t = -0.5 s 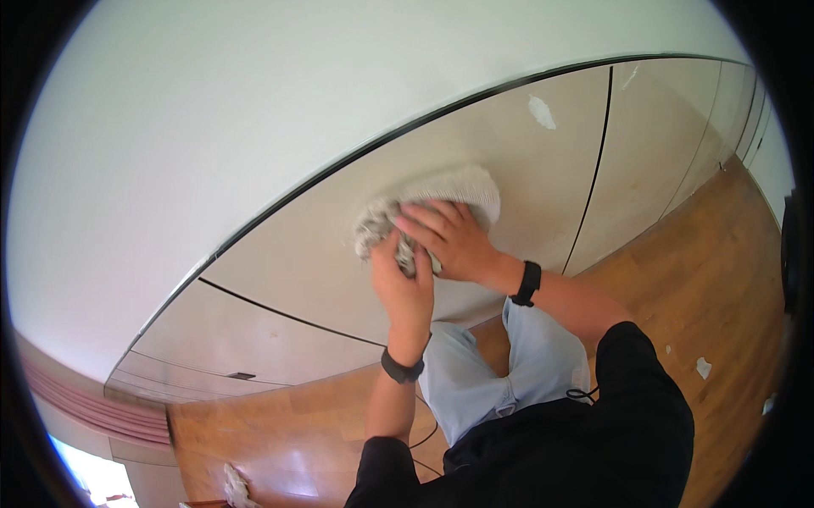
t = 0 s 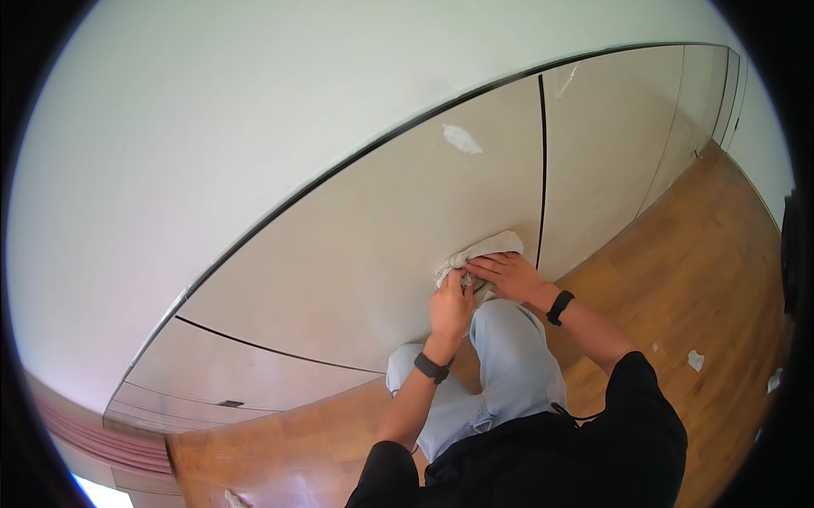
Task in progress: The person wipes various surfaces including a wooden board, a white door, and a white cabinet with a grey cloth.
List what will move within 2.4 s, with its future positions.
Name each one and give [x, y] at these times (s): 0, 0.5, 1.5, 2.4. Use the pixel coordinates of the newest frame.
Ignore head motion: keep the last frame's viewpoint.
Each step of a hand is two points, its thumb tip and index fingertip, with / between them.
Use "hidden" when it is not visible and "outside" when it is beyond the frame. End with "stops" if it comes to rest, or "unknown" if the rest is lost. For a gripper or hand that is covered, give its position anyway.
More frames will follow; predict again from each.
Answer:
grey cloth: [478, 260] [464, 100] [457, 164] [316, 307]
left hand: [472, 281]/[464, 272] [472, 156]/[450, 120] [472, 205]/[458, 173] [323, 332]/[302, 325]
right hand: [493, 280]/[469, 264] [472, 160]/[454, 102] [445, 205]/[468, 164] [314, 327]/[312, 312]

